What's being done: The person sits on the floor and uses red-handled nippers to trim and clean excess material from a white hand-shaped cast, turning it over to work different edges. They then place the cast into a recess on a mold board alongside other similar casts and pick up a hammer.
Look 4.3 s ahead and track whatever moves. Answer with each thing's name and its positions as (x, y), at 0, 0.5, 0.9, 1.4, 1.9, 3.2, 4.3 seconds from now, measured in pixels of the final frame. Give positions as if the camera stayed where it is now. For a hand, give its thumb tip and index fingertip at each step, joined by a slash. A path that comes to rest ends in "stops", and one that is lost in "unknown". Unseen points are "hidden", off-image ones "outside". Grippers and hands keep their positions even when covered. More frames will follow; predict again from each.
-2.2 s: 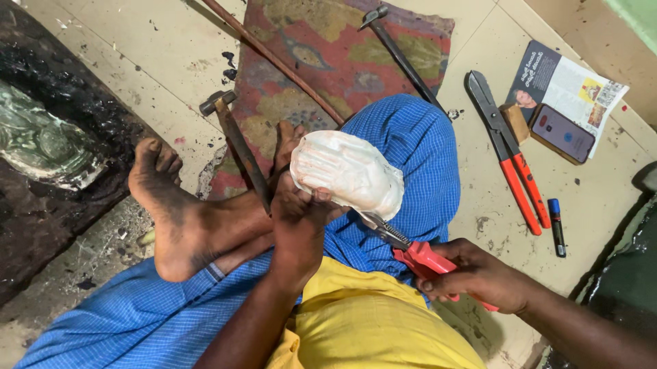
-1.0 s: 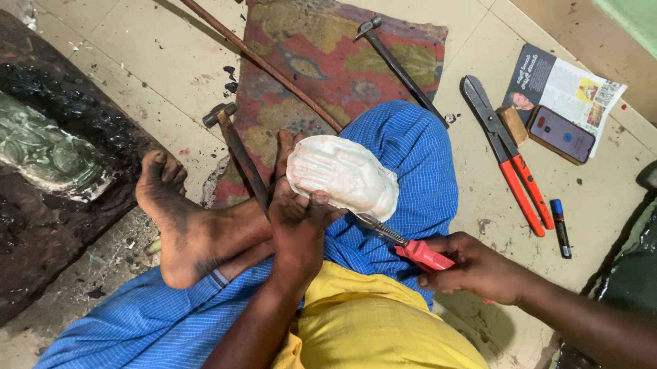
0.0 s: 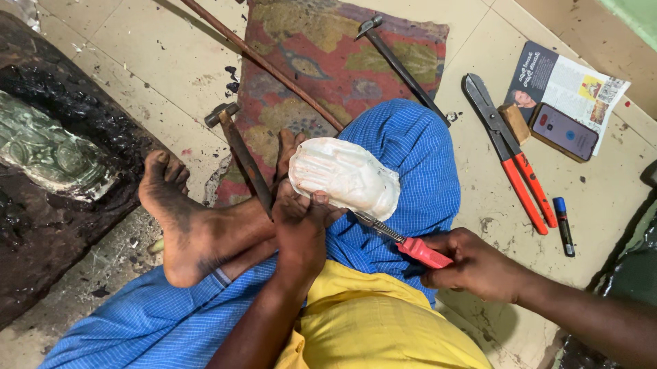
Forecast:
white hand-shaped cast: (344, 177) (343, 177) (345, 177) (341, 171) (246, 165) (250, 190) (248, 188)
red-handled nippers: (413, 247) (411, 246) (411, 245) (426, 263) (390, 272) stops
left hand: (325, 192)/(312, 168) (326, 191)/(312, 169) (327, 190)/(313, 173) (311, 189)/(300, 164) (215, 204)/(194, 162) (221, 223)/(204, 183) (224, 221)/(202, 180)
right hand: (424, 284)/(406, 259) (420, 281)/(404, 261) (423, 283)/(410, 261) (452, 304)/(441, 241) (371, 240)/(380, 218) (360, 220)/(357, 205) (365, 206)/(365, 201)

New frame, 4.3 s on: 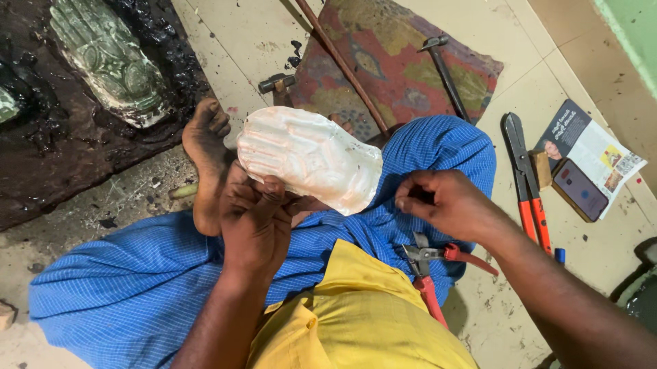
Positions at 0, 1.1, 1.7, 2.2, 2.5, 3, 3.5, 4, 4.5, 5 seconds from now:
white hand-shaped cast: (310, 158) (312, 164) (290, 143) (284, 141) (277, 138) (232, 156) (236, 181) (227, 178) (249, 213) (264, 228)
left hand: (280, 182)/(269, 138) (281, 179)/(275, 138) (259, 167)/(247, 140) (276, 161)/(263, 144) (280, 159)/(267, 153) (210, 188)/(195, 163) (203, 196)/(201, 174) (195, 189)/(195, 166) (210, 220)/(209, 184) (225, 235)/(227, 189)
right hand: (401, 207)/(401, 202) (392, 204)/(379, 191) (390, 190)/(385, 178) (323, 204)/(301, 184) (320, 207)/(301, 186) (326, 86)/(324, 86) outside outside (314, 16)/(288, 4) (327, 177)/(313, 154)

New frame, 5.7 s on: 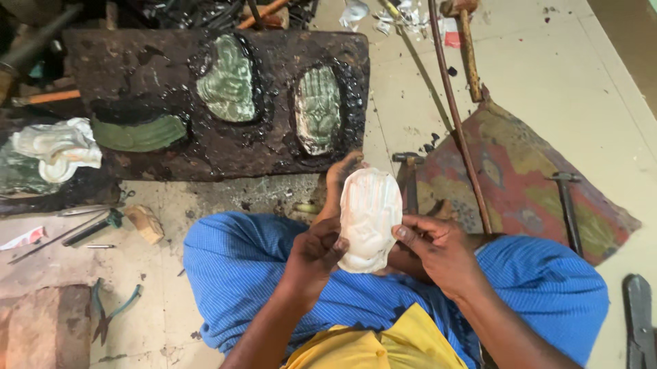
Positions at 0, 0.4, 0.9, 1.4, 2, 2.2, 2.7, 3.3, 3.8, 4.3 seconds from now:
white hand-shaped cast: (369, 219) (315, 120) (312, 132) (304, 126) (322, 105) (321, 106) (323, 98) (268, 131) (263, 148) (315, 104)
left hand: (347, 242)/(350, 221) (298, 137)/(302, 124) (305, 128)/(285, 102) (320, 131)/(277, 103) (334, 135)/(316, 99) (329, 137)/(315, 101) (348, 126)/(292, 89) (279, 130)/(261, 122) (282, 153)/(242, 144) (336, 124)/(288, 93)
right hand: (397, 233)/(390, 224) (426, 191)/(420, 185) (419, 193)/(413, 186) (417, 193)/(412, 186) (413, 196)/(409, 189) (412, 194)/(408, 188) (413, 193)/(408, 187) (414, 194)/(408, 188) stops

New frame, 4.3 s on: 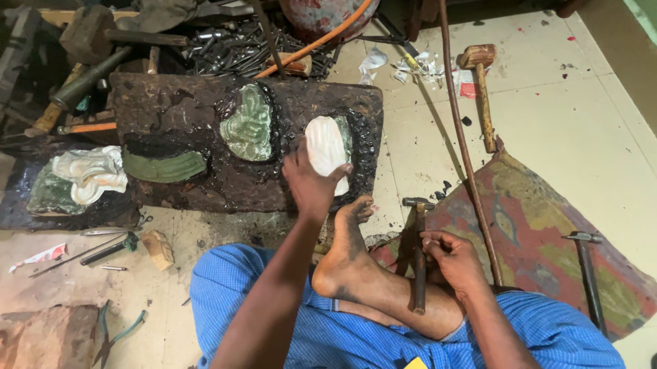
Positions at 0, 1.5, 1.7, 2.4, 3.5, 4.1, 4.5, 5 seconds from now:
left hand: (345, 171)/(302, 140) (326, 175)/(303, 151) (315, 185)/(293, 160) (310, 190)/(294, 170) (348, 164)/(313, 147) (340, 178)/(308, 152) (341, 183)/(306, 142) (243, 230)/(200, 198)

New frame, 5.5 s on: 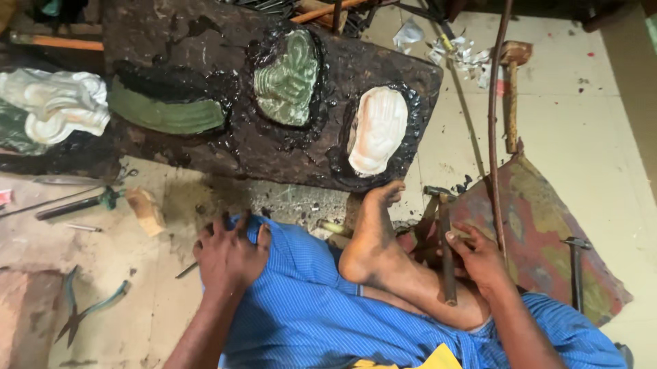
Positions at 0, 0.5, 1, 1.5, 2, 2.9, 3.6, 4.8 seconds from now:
small hammer with brown wooden handle: (447, 246) (464, 167) (396, 144) (403, 137) (428, 142) (520, 245) stops
small hammer with black handle: (577, 277) (577, 277) (577, 277) (577, 277) (577, 277) (577, 277) (574, 269) (574, 258)
left hand: (263, 230)/(245, 212) (343, 183)/(322, 152) (381, 170)/(359, 128) (384, 168)/(363, 128) (381, 171)/(362, 129) (401, 280)/(408, 247) (391, 245)/(396, 232) (373, 334)/(388, 306)
right hand: (450, 236)/(449, 227) (451, 190)/(464, 173) (409, 170)/(417, 136) (410, 166)/(411, 128) (433, 170)/(439, 136) (516, 243)/(517, 237) (555, 259)/(563, 261) (571, 253)/(575, 251)

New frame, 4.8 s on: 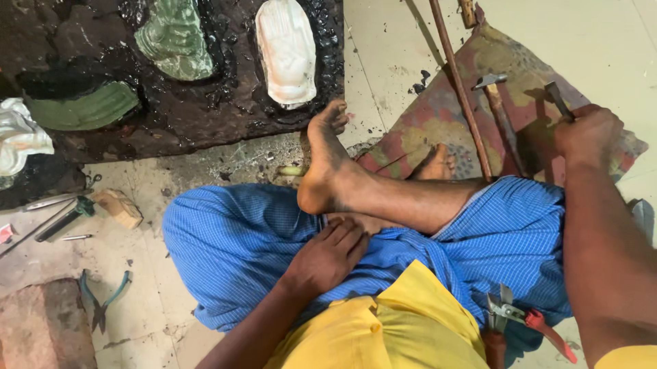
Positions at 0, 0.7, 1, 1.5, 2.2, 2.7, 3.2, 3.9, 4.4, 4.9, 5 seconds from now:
small hammer with black handle: (570, 118) (557, 120) (556, 121) (553, 119) (552, 121) (548, 117) (544, 121) (545, 124) (550, 117) stops
left hand: (354, 259)/(362, 228) (382, 254)/(374, 215) (374, 249)/(359, 211) (373, 255)/(375, 215) (367, 242)/(389, 214) (355, 238)/(341, 191) (276, 133)/(270, 123) (288, 122)/(280, 95) (328, 132)/(304, 104) (319, 129)/(303, 98) (297, 111)/(274, 84)
right hand: (568, 114)/(572, 110) (543, 111)/(555, 107) (541, 114)/(554, 112) (540, 115)/(553, 110) (541, 117)/(550, 114) (542, 121)/(550, 116) (530, 128)/(539, 135) (532, 131)/(538, 135) (542, 123)/(551, 111) stops

